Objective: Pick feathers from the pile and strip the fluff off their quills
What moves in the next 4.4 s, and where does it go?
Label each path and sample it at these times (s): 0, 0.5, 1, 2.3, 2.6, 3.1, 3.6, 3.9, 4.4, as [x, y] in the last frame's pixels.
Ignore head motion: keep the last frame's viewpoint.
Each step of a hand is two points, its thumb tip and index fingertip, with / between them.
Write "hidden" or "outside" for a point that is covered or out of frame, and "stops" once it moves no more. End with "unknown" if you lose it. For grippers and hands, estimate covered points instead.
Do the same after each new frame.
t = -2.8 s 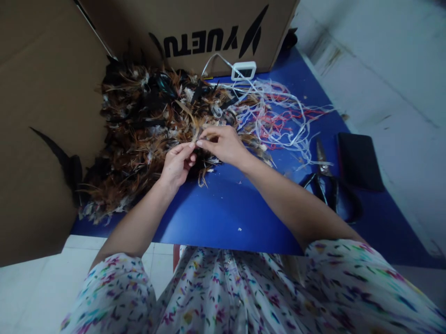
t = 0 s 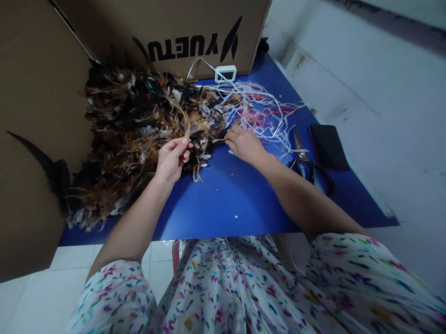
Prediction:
broad brown feather: hidden [232, 119] [249, 112] [252, 104] [249, 106] [240, 116] [237, 118] stops
right hand: [227, 140]/[224, 143] [233, 131]/[237, 125] [239, 121]/[246, 123] [246, 125]/[249, 121] [248, 126]/[249, 121] [245, 128]/[239, 128] [243, 128]/[240, 119] [241, 122]/[239, 121] [232, 154]/[233, 154]

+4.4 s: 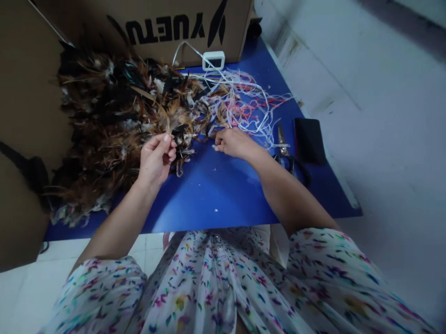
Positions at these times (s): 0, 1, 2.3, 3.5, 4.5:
small bunch of brown feathers: [168, 124] [195, 143] [204, 151] [199, 150] [176, 132]
slim grey-brown feather: [220, 148] [216, 149] [208, 153] [208, 152] hidden
left hand: [174, 134]/[170, 141] [197, 152]/[192, 159] [202, 159]/[198, 165] [199, 157]/[194, 161] [178, 139]/[173, 151]
right hand: [217, 149]/[218, 148] [211, 148]/[208, 151] [206, 158]/[207, 165] [204, 157]/[205, 153] [221, 168]/[221, 168]

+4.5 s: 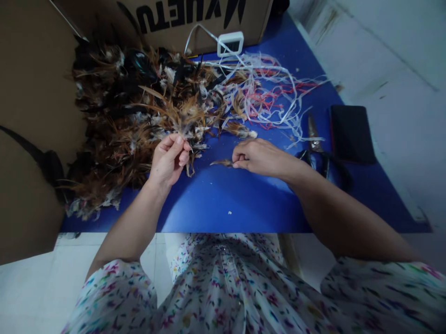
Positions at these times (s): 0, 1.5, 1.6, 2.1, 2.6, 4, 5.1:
small bunch of brown feathers: [185, 123] [215, 151] [215, 151] [219, 154] [218, 153] [215, 152] [198, 135]
small pointed brown feather: [224, 163] [228, 156] [228, 156] [233, 164] [232, 165] [222, 179] [205, 148]
left hand: [188, 131]/[181, 145] [212, 162]/[206, 169] [213, 162]/[207, 169] [214, 163]/[208, 169] [214, 163]/[210, 171] [211, 160]/[204, 165] [199, 146]/[195, 151]
right hand: [235, 164]/[235, 165] [218, 153]/[219, 156] [217, 155]/[219, 157] [217, 156]/[219, 158] [217, 158]/[218, 159] [224, 142]/[227, 138] [263, 127]/[259, 130]

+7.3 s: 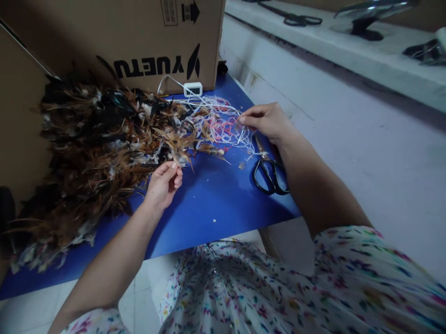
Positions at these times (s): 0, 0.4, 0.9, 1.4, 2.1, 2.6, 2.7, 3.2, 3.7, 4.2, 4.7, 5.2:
small bunch of brown feathers: [180, 153] [180, 152] [192, 154] [205, 154] [194, 150] [198, 149] [197, 148] [211, 156] [210, 156] [215, 159] [215, 160] [206, 154]
thin pink string: [236, 122] [235, 123] [213, 163] [220, 151] [237, 140] [213, 165] [209, 170] [209, 171] [206, 173] [209, 174] [208, 174] [205, 172]
left hand: [181, 163]/[176, 169] [181, 164]/[176, 170] [197, 167]/[190, 172] [200, 163]/[200, 166] [193, 160]/[192, 162] [198, 156]/[190, 163] [199, 156]/[191, 164] [210, 166]/[203, 172] [209, 164]/[202, 170] [212, 168]/[206, 173] [212, 169]/[206, 175] [204, 163]/[198, 170]
right hand: [237, 122]/[238, 122] [237, 123]/[239, 123] [213, 161]/[215, 161] [222, 149]/[224, 151] [240, 126]/[242, 134] [216, 164]/[214, 163] [212, 170]/[211, 169] [207, 169]/[211, 170] [206, 174]/[211, 163] [205, 176]/[212, 163] [204, 178]/[215, 168] [211, 175]/[209, 176]

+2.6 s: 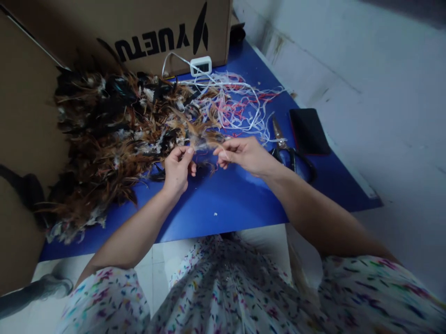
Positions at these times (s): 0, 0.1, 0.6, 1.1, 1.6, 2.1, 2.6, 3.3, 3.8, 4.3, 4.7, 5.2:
small bunch of brown feathers: [199, 137] [197, 137] [212, 145] [211, 146] [216, 149] [217, 150] [207, 143] [221, 165] [218, 151] [215, 150] [217, 162] [227, 166]
thin pink string: [215, 156] [210, 161] [210, 163] [207, 164] [209, 166] [209, 165] [207, 163] [215, 161] [208, 162] [206, 163] [213, 161] [215, 163]
left hand: [197, 145]/[191, 153] [198, 145]/[192, 154] [210, 156]/[204, 163] [209, 154]/[203, 161] [212, 160]/[207, 165] [212, 160]/[207, 166] [205, 154]/[199, 160] [211, 169]/[212, 172] [206, 160]/[204, 163] [202, 159]/[204, 162] [206, 167]/[210, 168] [211, 168]/[213, 169]
right hand: [216, 155]/[215, 153] [211, 161]/[212, 160] [206, 160]/[213, 160] [206, 166]/[213, 154] [205, 168]/[215, 153] [204, 170]/[217, 158] [213, 166]/[212, 167] [220, 154]/[218, 159] [207, 165]/[217, 165] [212, 167]/[211, 172] [219, 158]/[216, 163] [212, 160]/[220, 163]

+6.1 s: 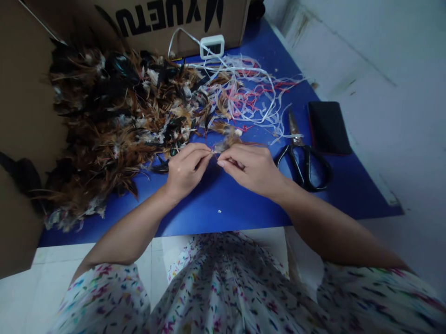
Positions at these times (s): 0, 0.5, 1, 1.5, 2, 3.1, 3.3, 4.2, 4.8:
small bunch of brown feathers: [226, 144] [235, 164] [229, 144] [228, 139] [229, 138] [227, 142] [224, 145] [220, 156] [222, 158]
thin pink string: [215, 155] [225, 161] [216, 154] [217, 154] [219, 154] [217, 160] stops
left hand: [212, 155]/[212, 157] [221, 166]/[222, 167] [215, 154]/[213, 155] [215, 154]/[215, 158] [217, 152]/[213, 153] [217, 156]/[212, 158] [216, 155]/[209, 156] [222, 157]/[209, 155] [231, 168]/[220, 167]
right hand: [222, 161]/[220, 166] [225, 154]/[229, 157] [215, 160]/[222, 156] [211, 154]/[223, 156] [215, 152]/[231, 153] [216, 161]/[227, 157] [215, 163]/[226, 159] [226, 154]/[225, 158] [221, 158]/[219, 164]

